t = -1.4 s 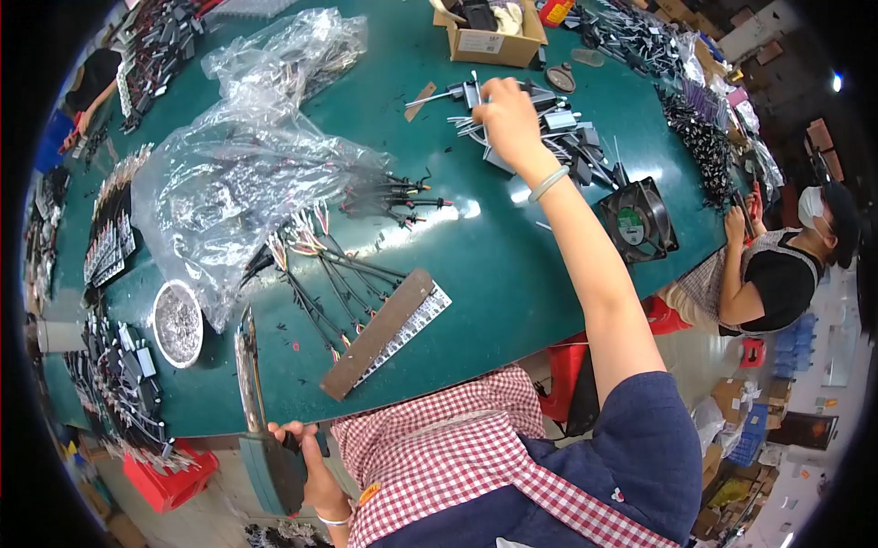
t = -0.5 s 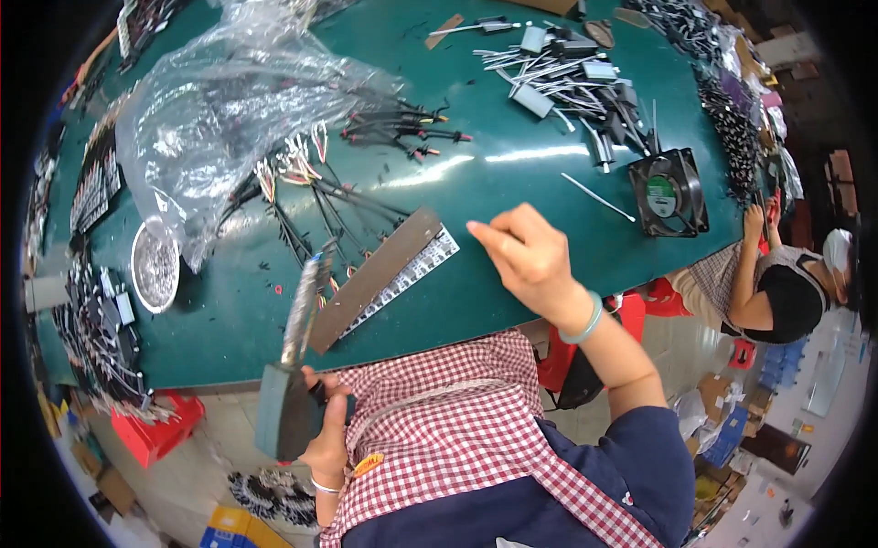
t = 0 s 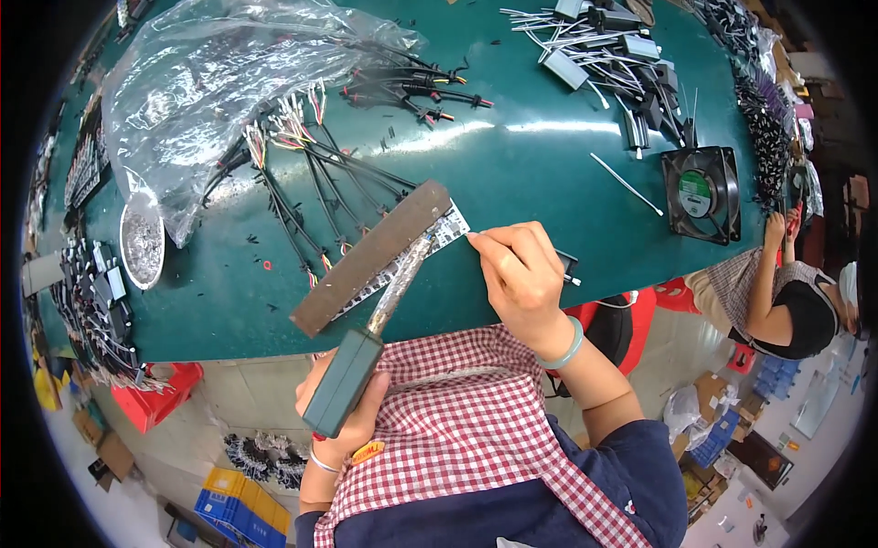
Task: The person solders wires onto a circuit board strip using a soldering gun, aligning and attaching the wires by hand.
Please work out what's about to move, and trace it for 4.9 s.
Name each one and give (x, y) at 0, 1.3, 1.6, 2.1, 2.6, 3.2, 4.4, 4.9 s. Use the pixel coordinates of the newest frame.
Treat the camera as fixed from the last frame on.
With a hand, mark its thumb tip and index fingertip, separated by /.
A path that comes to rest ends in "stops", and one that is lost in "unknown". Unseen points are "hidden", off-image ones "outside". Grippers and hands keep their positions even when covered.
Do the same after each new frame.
green soldering gun: (357, 353) (367, 361) (369, 360) (374, 359) (390, 359) (375, 372) (383, 358) (381, 357)

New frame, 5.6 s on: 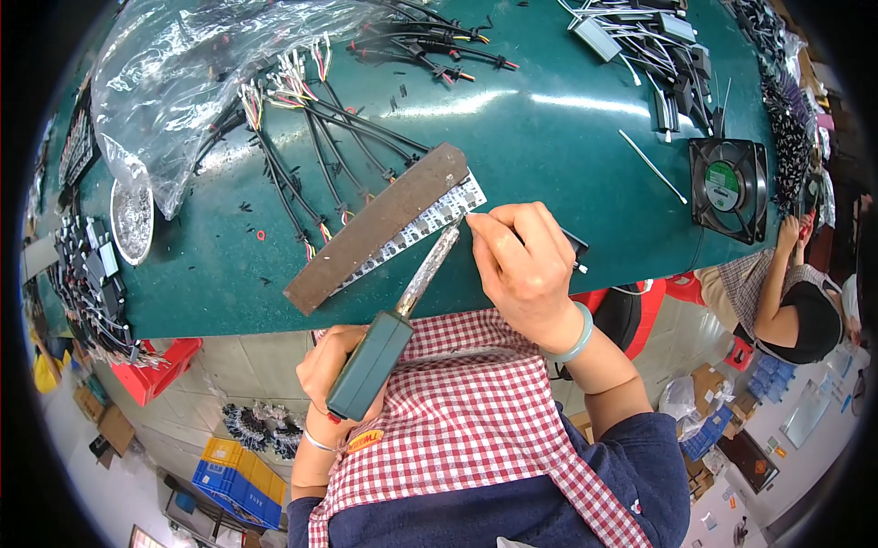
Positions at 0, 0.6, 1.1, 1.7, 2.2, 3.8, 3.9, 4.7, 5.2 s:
green soldering gun: (384, 334) (124, 388) (157, 377) (172, 382) (203, 388) (378, 344) (379, 344) (367, 354) (369, 351)
left hand: (384, 347)/(373, 335) (160, 364)/(146, 359) (189, 353)/(166, 349) (198, 359)/(181, 354) (245, 363)/(216, 350) (380, 357)/(366, 347) (379, 357)/(367, 348) (367, 367)/(355, 352) (368, 367)/(357, 350)
right hand: (486, 228)/(479, 217) (486, 226)/(482, 216) (520, 71)/(516, 58) (568, 6)/(579, 4) (573, 127)/(561, 112) (470, 243)/(462, 234) stops

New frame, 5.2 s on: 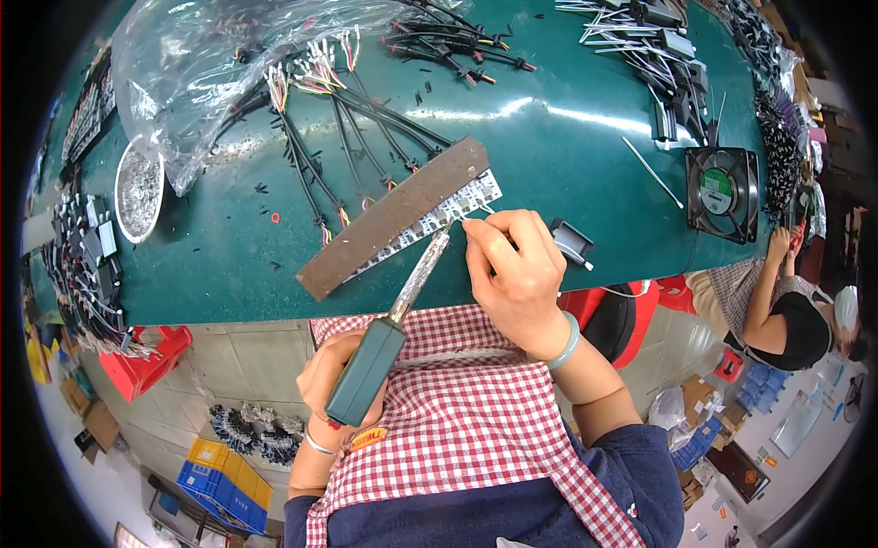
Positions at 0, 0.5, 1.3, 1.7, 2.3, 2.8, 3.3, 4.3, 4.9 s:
green soldering gun: (379, 341) (382, 336) (297, 373) (128, 345) (161, 353) (174, 359) (231, 356) (341, 351) (369, 346)
left hand: (377, 358)/(367, 339) (381, 355)/(367, 339) (313, 365)/(296, 355) (165, 326)/(146, 322) (198, 339)/(172, 329) (213, 344)/(183, 338) (270, 349)/(243, 331) (350, 365)/(335, 348) (369, 364)/(353, 350)
right hand: (480, 235)/(475, 225) (479, 235)/(473, 225) (473, 235)/(471, 226) (503, 217)/(503, 211) (625, 50)/(623, 43) (822, 99)/(825, 105) (509, 200)/(509, 187) (468, 257)/(460, 237) (464, 246)/(453, 237)

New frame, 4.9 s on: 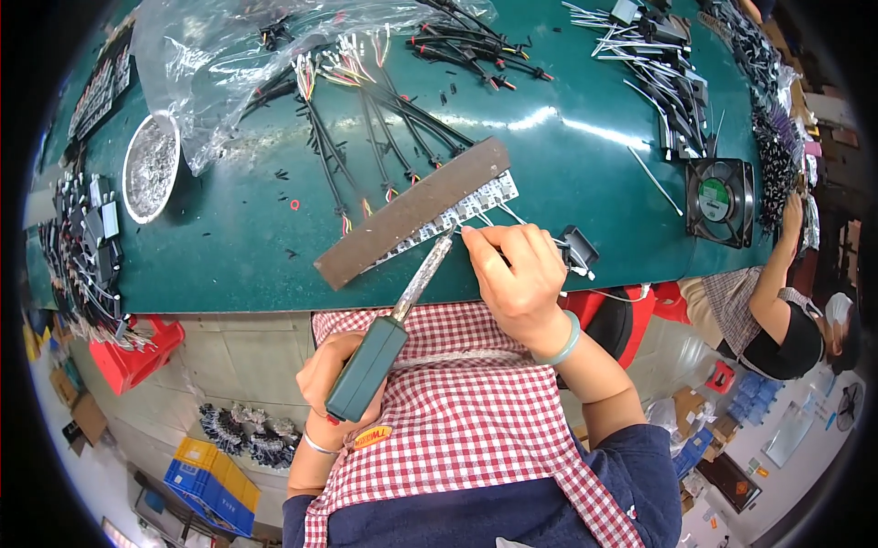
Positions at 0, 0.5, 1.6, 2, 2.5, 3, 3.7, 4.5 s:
green soldering gun: (380, 340) (384, 338) (372, 345) (371, 343) (380, 339) (381, 336) (162, 397) (154, 368)
left hand: (379, 358)/(365, 343) (379, 356)/(366, 342) (365, 361)/(355, 345) (365, 361)/(354, 344) (375, 358)/(362, 342) (377, 353)/(365, 345) (190, 350)/(172, 345) (191, 347)/(166, 340)

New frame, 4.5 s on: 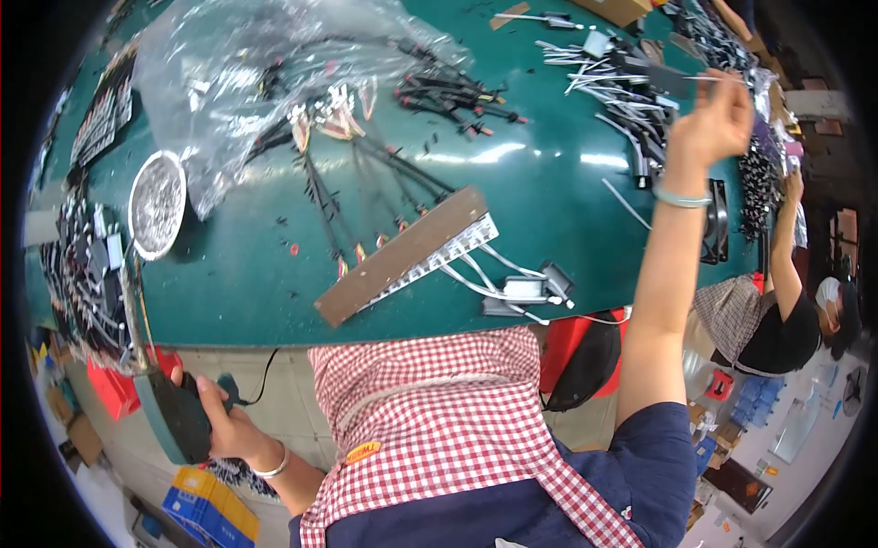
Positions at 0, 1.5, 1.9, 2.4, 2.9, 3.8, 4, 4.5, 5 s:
green soldering gun: (163, 395) (364, 377) (371, 378) (352, 395) (355, 387) (365, 378) (347, 397) (144, 347) (163, 395)
small gray casing with white wires: (668, 79) hidden hidden hidden hidden hidden hidden hidden (476, 339)
left hand: (199, 377)/(175, 370) (366, 392)/(353, 382) (370, 390)/(358, 386) (354, 399)/(343, 390) (361, 395)/(347, 381) (366, 392)/(354, 385) (354, 397)/(343, 392) (186, 359)/(166, 351) (196, 375)/(177, 370)
right hand: (725, 78)/(728, 75) (447, 293)/(435, 279) (448, 294)/(436, 280) (448, 293)/(436, 279) (442, 290)/(434, 281) (441, 291)/(434, 280) (440, 291)/(433, 280) (484, 266)/(480, 254) (611, 120)/(605, 111)

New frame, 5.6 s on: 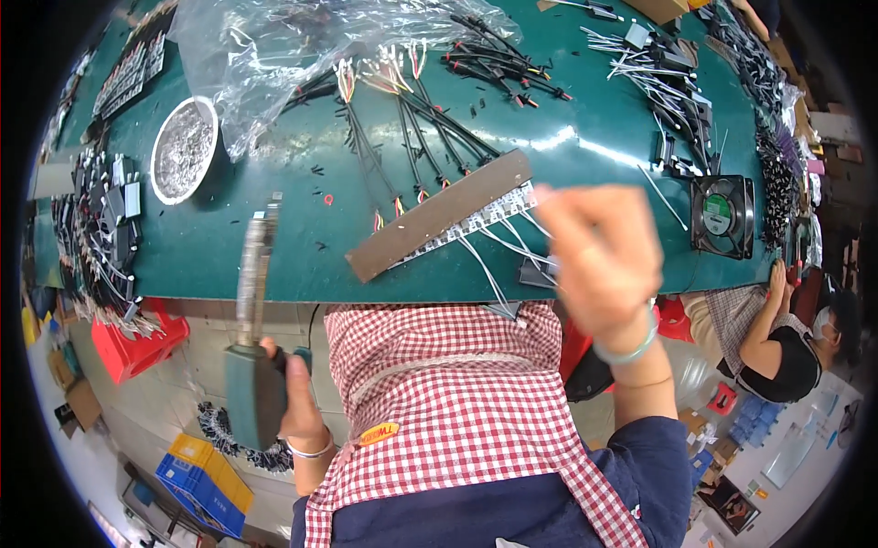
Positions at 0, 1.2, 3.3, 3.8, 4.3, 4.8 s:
green soldering gun: (251, 370) (369, 354) (167, 322) (356, 355) stops
left hand: (290, 361)/(260, 342) (369, 368)/(364, 360) (213, 350)/(190, 337) (362, 371)/(355, 358) stops

